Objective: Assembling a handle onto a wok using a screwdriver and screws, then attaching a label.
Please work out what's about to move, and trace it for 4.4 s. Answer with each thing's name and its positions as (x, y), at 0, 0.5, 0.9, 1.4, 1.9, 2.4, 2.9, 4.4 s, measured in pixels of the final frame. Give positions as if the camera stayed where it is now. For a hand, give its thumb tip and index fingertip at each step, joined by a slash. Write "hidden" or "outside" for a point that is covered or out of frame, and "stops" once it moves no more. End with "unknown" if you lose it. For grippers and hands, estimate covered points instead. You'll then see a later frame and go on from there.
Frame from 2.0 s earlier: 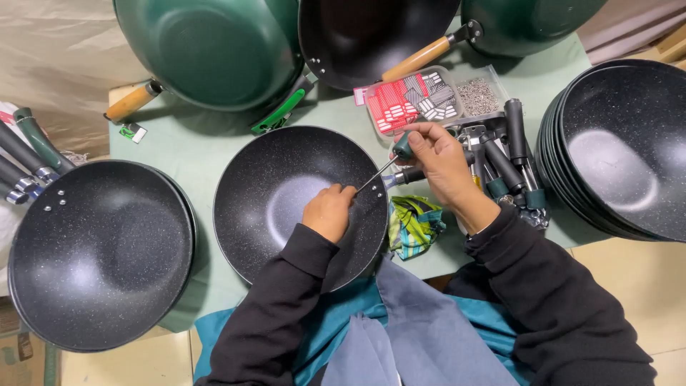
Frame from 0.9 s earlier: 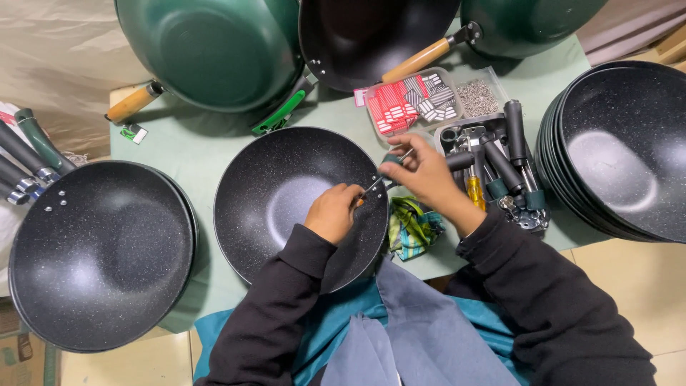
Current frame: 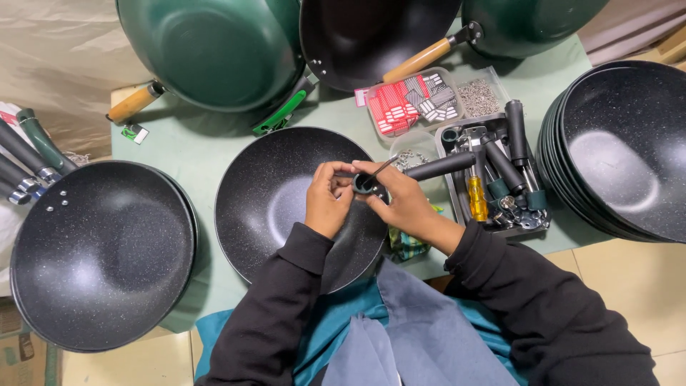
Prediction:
metal eye bolt with green end cap: (366, 183) (370, 171) (380, 167) (364, 181) (361, 172) (364, 173) (398, 139) (490, 116)
left hand: (351, 187)/(352, 171) (363, 192)/(357, 169) (374, 190)/(367, 172) (346, 168)/(346, 164) (329, 162)/(331, 159) (328, 162)/(331, 158) (354, 170)/(352, 164) (377, 209)/(375, 175)
right hand: (362, 195)/(356, 166) (365, 187)/(366, 155) (375, 168)/(373, 153) (373, 198)/(358, 170) (371, 178)/(364, 156) (382, 184)/(377, 173) (419, 138)/(411, 132) (526, 105)/(512, 104)

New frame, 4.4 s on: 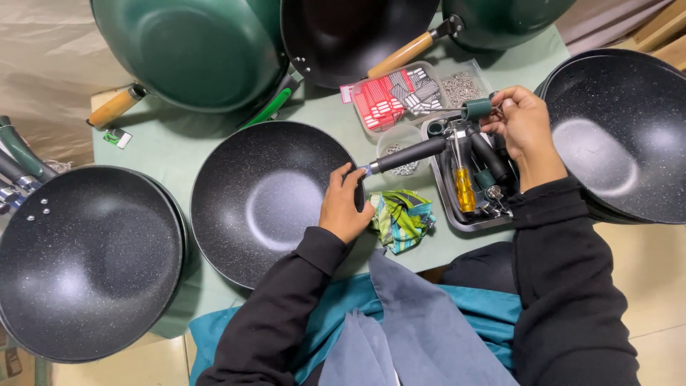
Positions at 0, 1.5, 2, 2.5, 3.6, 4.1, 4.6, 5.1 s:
metal eye bolt with green end cap: (476, 108) (524, 119) (488, 130) (456, 116) (508, 116) (500, 117) (447, 133) (445, 132)
right hand: (510, 96)/(497, 96) (559, 100)/(547, 104) (542, 107)/(528, 110) (518, 107)/(508, 104) (545, 99)/(532, 100) (536, 98)/(522, 99) (474, 112)/(458, 112) (441, 128)/(447, 118)

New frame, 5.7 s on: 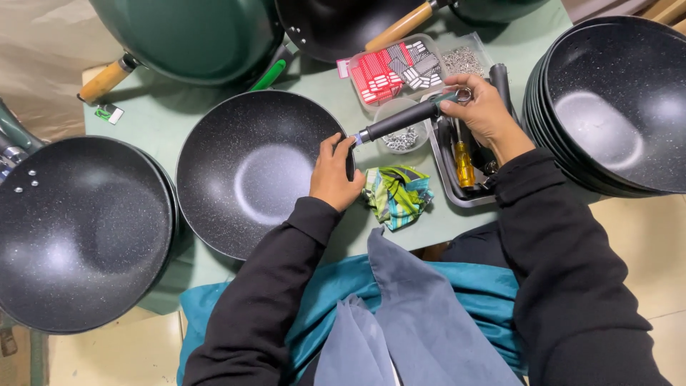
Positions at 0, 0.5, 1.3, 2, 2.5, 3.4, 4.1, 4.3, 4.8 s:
metal eye bolt with green end cap: (443, 102) (442, 98) (449, 116) stops
right hand: (440, 104)/(449, 80) (443, 98)/(452, 66) (443, 136)/(444, 107) (441, 135)/(444, 108) (446, 123)/(447, 105) (445, 131)/(448, 103) (448, 124)/(449, 111) stops

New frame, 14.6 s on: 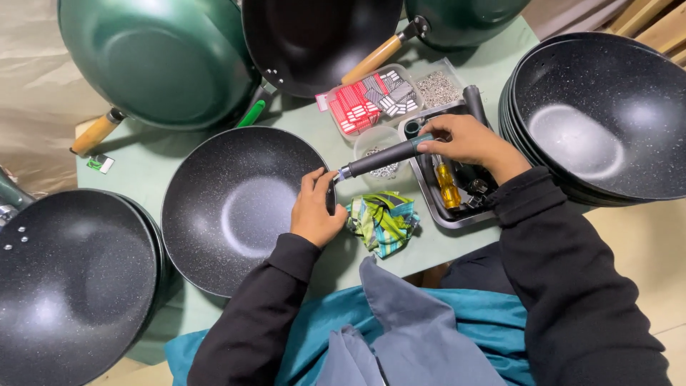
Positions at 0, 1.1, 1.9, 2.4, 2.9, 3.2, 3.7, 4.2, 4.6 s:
left hand: (338, 208)/(336, 174) (413, 162)/(405, 137) (410, 159)/(402, 139) (410, 161)/(402, 141) (410, 161)/(402, 142) (411, 161)/(403, 142) (402, 172)/(395, 139) (348, 184)/(344, 164) (349, 182)/(345, 165)
right hand: (421, 148)/(423, 135) (419, 132)/(419, 143) (435, 148)/(433, 128) (437, 134)/(435, 146) (440, 132)/(435, 139) (437, 139)/(431, 140) (437, 140)/(431, 141) (436, 137)/(429, 135) (435, 135)/(434, 127)

